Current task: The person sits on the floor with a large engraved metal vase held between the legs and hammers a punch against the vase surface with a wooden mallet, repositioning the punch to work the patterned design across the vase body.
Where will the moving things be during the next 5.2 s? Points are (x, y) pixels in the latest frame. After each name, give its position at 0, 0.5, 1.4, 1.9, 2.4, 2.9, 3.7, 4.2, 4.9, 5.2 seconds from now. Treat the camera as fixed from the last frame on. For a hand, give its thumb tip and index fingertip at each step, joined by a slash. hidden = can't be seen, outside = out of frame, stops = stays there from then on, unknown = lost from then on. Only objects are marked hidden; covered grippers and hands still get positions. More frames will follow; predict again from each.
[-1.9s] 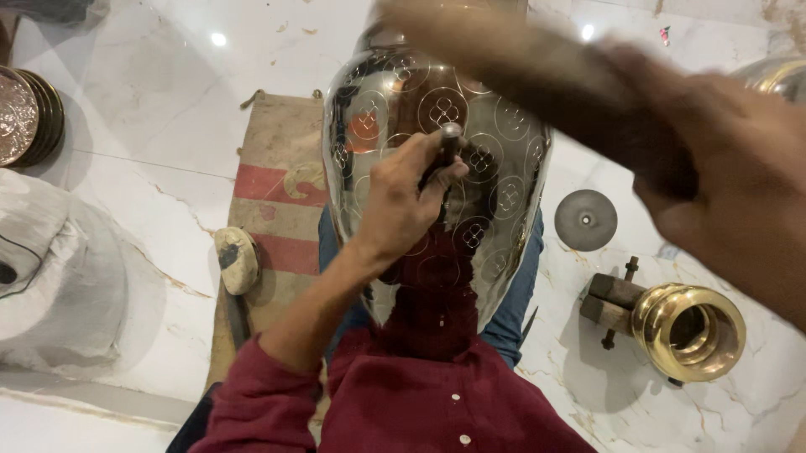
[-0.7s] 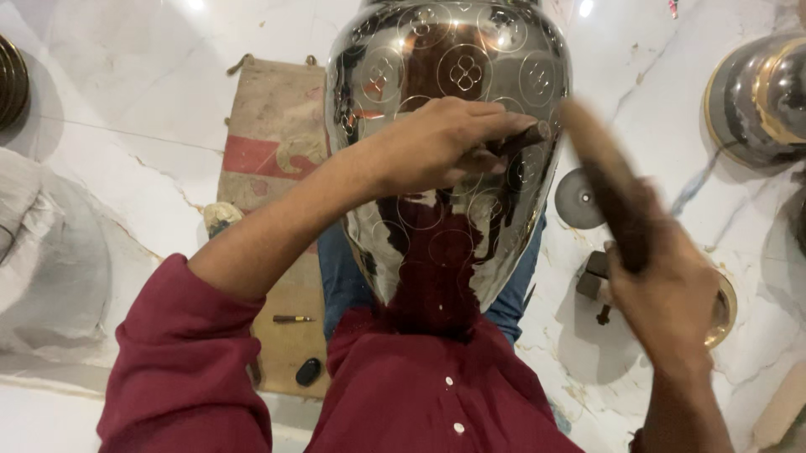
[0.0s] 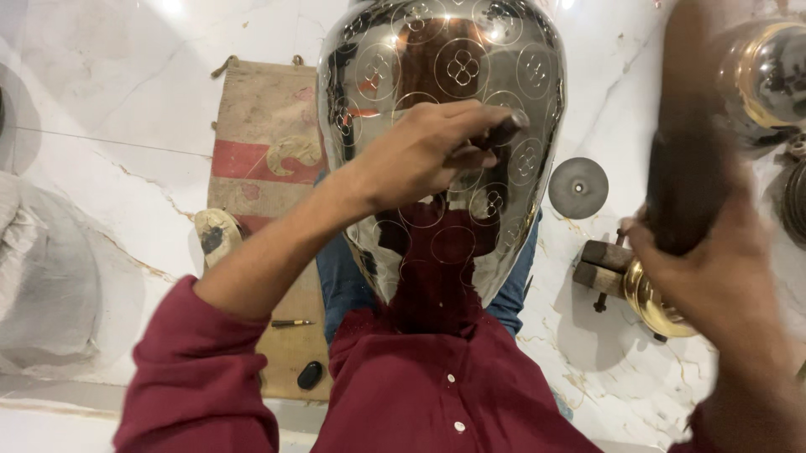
flat wooden mallet: (686, 164) (499, 133) (542, 106) (623, 141) (678, 178) (665, 269) (616, 210) (724, 156) (617, 85) (556, 125)
dark metal punch: (501, 132) (405, 184) (415, 160) (468, 146) (509, 136) (527, 189) (528, 142) (514, 122) (437, 123) (412, 174)
left hand: (493, 160)/(518, 120) (435, 162)/(415, 143) (447, 153)/(426, 138) (484, 157)/(493, 114) (496, 164)/(524, 124) (506, 193)/(543, 187) (503, 163)/(557, 126) (500, 149)/(535, 108) (461, 139)/(451, 103) (430, 161)/(419, 144)
right hand: (643, 239)/(676, 191) (601, 174)/(506, 128) (599, 151)/(514, 65) (649, 188)/(675, 133) (640, 215)/(661, 154) (560, 269)/(596, 252) (581, 251)/(648, 202) (641, 215)/(695, 165) (689, 129)/(625, 56) (588, 145)/(465, 96)

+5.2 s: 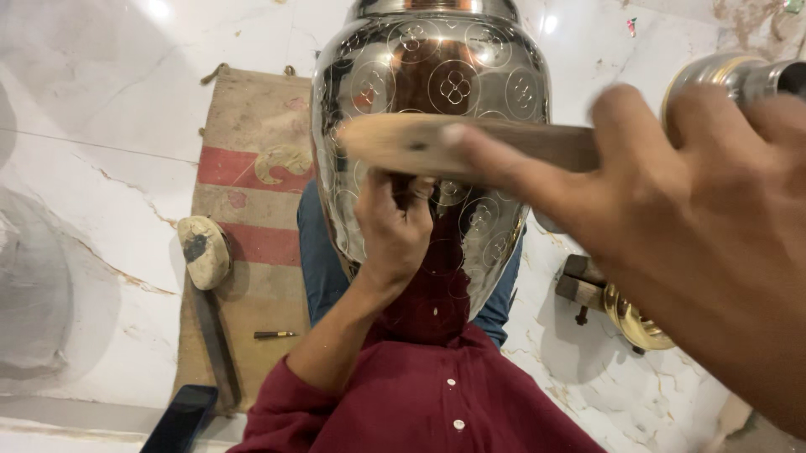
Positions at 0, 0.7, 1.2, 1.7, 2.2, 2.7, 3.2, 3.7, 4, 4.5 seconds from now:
flat wooden mallet: (542, 148) (576, 123) (538, 128) (609, 137) (675, 168) (646, 242) (574, 246) (523, 255) (657, 255) (570, 229)
dark metal punch: (402, 189) (404, 162) (403, 179) (445, 147) (478, 144) (513, 180) (433, 77) (479, 215) (483, 214) (404, 218)
left hand: (420, 176)/(409, 160) (437, 160)/(409, 143) (430, 162)/(412, 149) (466, 158)/(459, 132) (477, 169)/(488, 130) (494, 193)/(529, 175) (460, 123)/(459, 91) (463, 233)/(495, 203) (464, 233)/(499, 206) (432, 218)/(420, 209)
right hand: (570, 168)/(457, 119) (631, 160)/(557, 109) (578, 150)/(487, 83) (639, 168)/(602, 103) (612, 209)/(641, 187) (558, 258)/(596, 241) (530, 285)/(585, 248) (517, 302)/(555, 247) (563, 285)/(601, 266) (585, 257)/(518, 201)

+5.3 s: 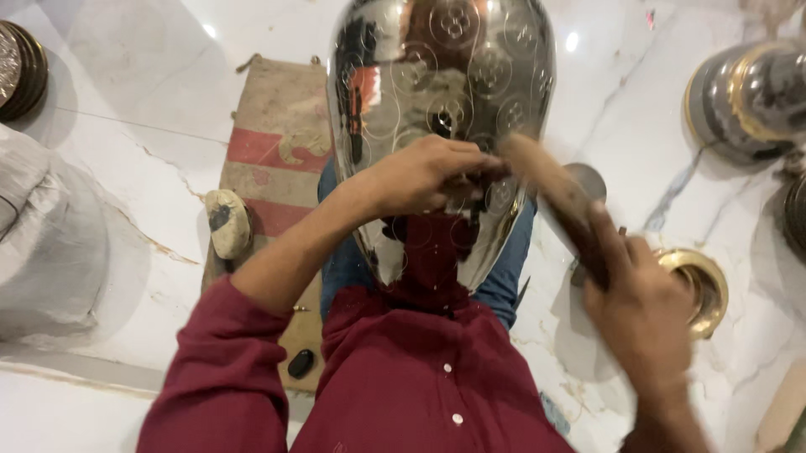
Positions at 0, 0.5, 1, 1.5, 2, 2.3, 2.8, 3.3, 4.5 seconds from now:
flat wooden mallet: (573, 214) (547, 236) (618, 256) (600, 153) (502, 157) (545, 129) (500, 151) (598, 102) (612, 220)
dark metal punch: (489, 172) (507, 183) (504, 183) (458, 158) (405, 206) (400, 182) (407, 202) (425, 167) (481, 155)
left hand: (479, 185)/(510, 159) (483, 198)/(530, 173) (484, 201)/(528, 175) (464, 179)/(468, 146) (427, 189)/(414, 176) (431, 180)/(409, 169) (430, 181)/(405, 157) (450, 171)/(437, 154) (479, 180)/(495, 138)
right hand: (588, 254)/(634, 212) (533, 286)/(575, 235) (557, 270)/(634, 241) (615, 219)/(594, 157) (550, 182)/(448, 137) (582, 179)/(511, 123) (572, 184)/(469, 139) (608, 165)/(627, 78) (573, 273)/(635, 216)

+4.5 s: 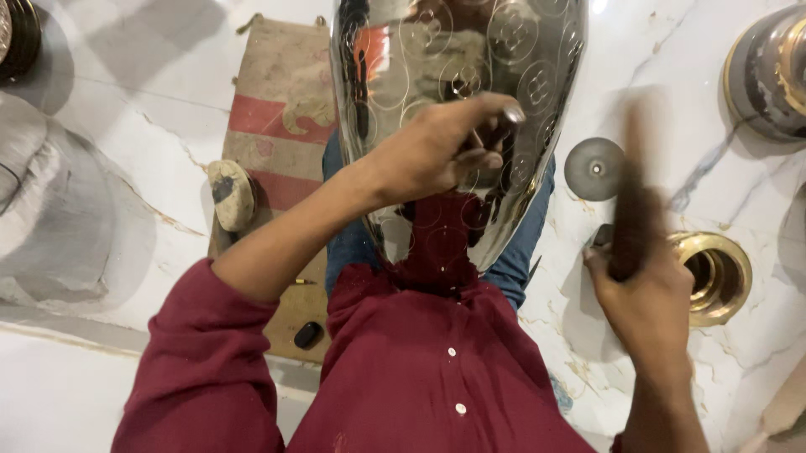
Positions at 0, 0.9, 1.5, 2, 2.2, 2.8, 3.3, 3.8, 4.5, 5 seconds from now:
flat wooden mallet: (636, 201) (621, 167) (514, 142) (592, 105) (597, 97) (598, 122) (614, 191) (603, 262) (634, 248) (687, 189)
dark metal punch: (497, 128) (499, 145) (411, 188) (416, 162) (414, 162) (443, 153) (511, 155) (524, 196) (522, 165) (503, 143)
left hand: (494, 155)/(514, 110) (490, 172)/(513, 132) (438, 174)/(420, 158) (448, 164)/(426, 145) (447, 162)/(425, 147) (463, 160)/(451, 140) (498, 179)/(520, 143) (501, 199)/(543, 182) (495, 186)/(542, 155) (491, 166)/(515, 128)
right hand: (589, 255)/(662, 197) (625, 237)/(647, 155) (564, 171)/(464, 116) (625, 147)/(549, 79) (628, 136)/(555, 73) (636, 152)/(577, 91) (621, 241)/(645, 199) (570, 273)/(634, 250) (576, 257)/(636, 229) (606, 225)/(673, 170)

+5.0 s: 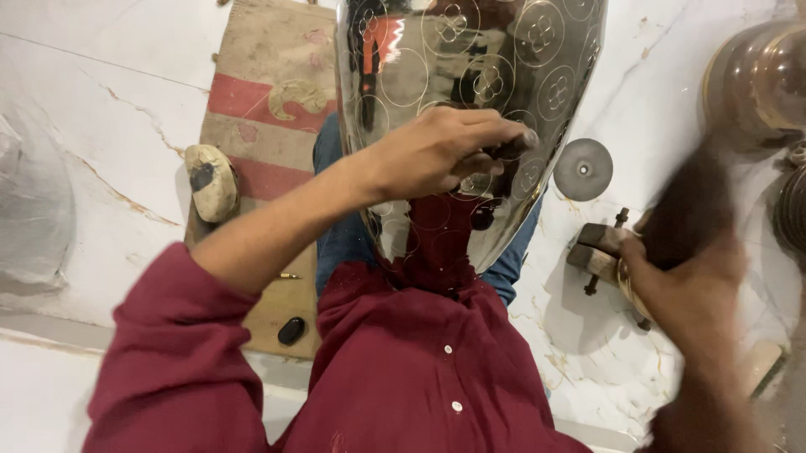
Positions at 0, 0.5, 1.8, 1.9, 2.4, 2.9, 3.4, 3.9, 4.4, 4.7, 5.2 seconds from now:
flat wooden mallet: (693, 201) (597, 96) (534, 140) (569, 153) (623, 148) (691, 204) (609, 281) (582, 194) (562, 177) (562, 176) (588, 178)
dark metal punch: (514, 146) (444, 139) (420, 193) (420, 187) (462, 154) (525, 157) (530, 203) (232, 5) (237, 15) (240, 20) (245, 29)
left hand: (500, 169)/(528, 131) (464, 157)/(458, 129) (443, 170)/(418, 147) (443, 166)/(424, 144) (483, 160)/(482, 134) (506, 180)/(534, 150) (514, 216)/(546, 210) outside (333, 28)/(343, 18) (316, 24)/(330, 14) (258, 15)/(238, 1)
right hand: (608, 232)/(680, 183) (663, 165)/(609, 99) (587, 188)/(539, 76) (610, 179)/(514, 114) (651, 179)/(621, 92) (618, 236)/(665, 203) (556, 276)/(593, 270) (541, 225)/(588, 196) (540, 186)/(546, 169) (542, 176)/(535, 162) (545, 179)/(566, 170)

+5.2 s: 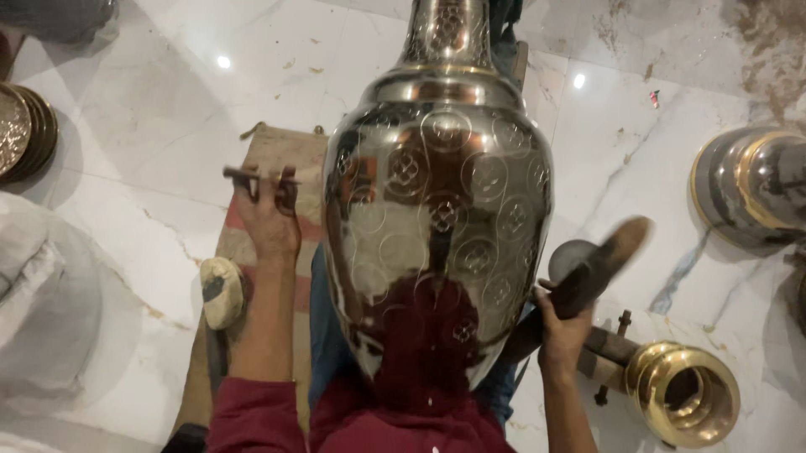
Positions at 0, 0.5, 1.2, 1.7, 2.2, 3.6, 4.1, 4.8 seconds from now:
flat wooden mallet: (579, 287) (600, 326) (673, 276) (503, 284) (618, 315) (677, 271) (529, 252) (564, 233)
dark metal punch: (258, 177) (496, 249) (488, 256) (400, 283) (496, 260) (481, 243) (408, 257) (396, 261)
left hand: (269, 167)/(253, 156) (478, 277)/(516, 234) (475, 275)/(508, 248) (427, 264)/(404, 244) (474, 280)/(503, 253) (476, 262)/(497, 233) (435, 262)/(421, 251) (427, 260)/(404, 248)
right hand: (537, 287)/(558, 277) (557, 363)/(614, 333) (615, 348)/(676, 273) (577, 339)/(470, 268) (620, 356)/(635, 294) (636, 333)/(662, 285) (568, 276)/(487, 221) (592, 249)/(501, 199)

